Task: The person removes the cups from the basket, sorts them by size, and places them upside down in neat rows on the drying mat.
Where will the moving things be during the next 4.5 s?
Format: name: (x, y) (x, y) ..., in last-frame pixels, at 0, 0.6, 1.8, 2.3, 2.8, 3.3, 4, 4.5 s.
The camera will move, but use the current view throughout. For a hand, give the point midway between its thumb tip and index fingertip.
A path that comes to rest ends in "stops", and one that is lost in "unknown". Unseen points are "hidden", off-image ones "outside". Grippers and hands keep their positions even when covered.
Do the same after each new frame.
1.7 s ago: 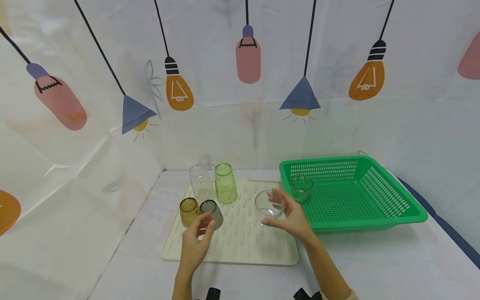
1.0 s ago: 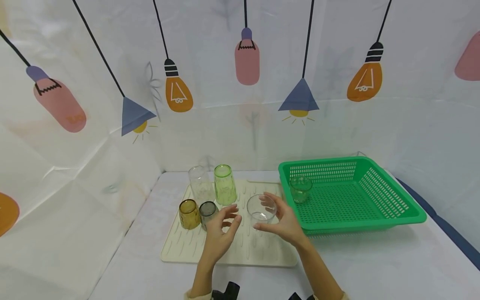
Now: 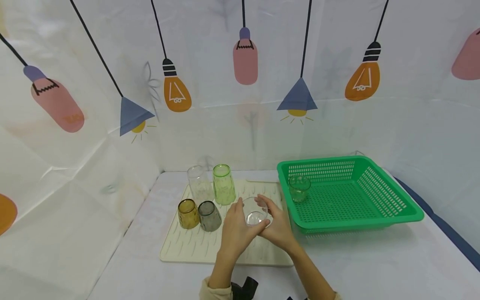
short clear glass: (255, 212) (255, 214) (255, 208) (255, 207) (251, 207) (245, 208) (235, 215) (232, 216)
left hand: (256, 211) (251, 212) (240, 225) (191, 244) (165, 248) (162, 247) stops
right hand: (255, 213) (256, 215) (261, 206) (259, 206) (253, 206) (245, 207) (231, 213) (228, 214)

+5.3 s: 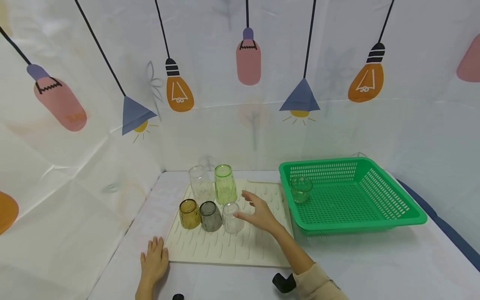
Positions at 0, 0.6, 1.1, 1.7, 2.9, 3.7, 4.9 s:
short pale green glass: (301, 190) (301, 190) (301, 190) (301, 189) (305, 189) (309, 192) (279, 208)
right hand: (238, 204) (287, 181) (303, 180) (303, 188) (306, 189) (310, 190) (279, 209)

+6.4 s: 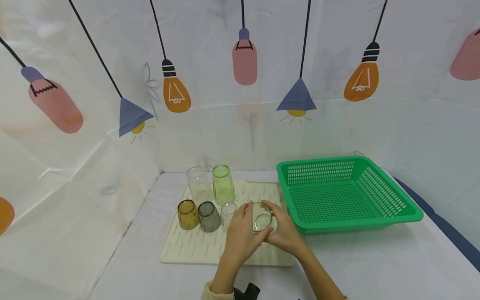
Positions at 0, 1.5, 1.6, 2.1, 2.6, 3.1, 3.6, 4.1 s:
left hand: (263, 217) (251, 213) (251, 213) (252, 214) (237, 230) (194, 243) (170, 250) unknown
right hand: (260, 220) (270, 222) (270, 222) (268, 220) (268, 215) (262, 213) (255, 210) unknown

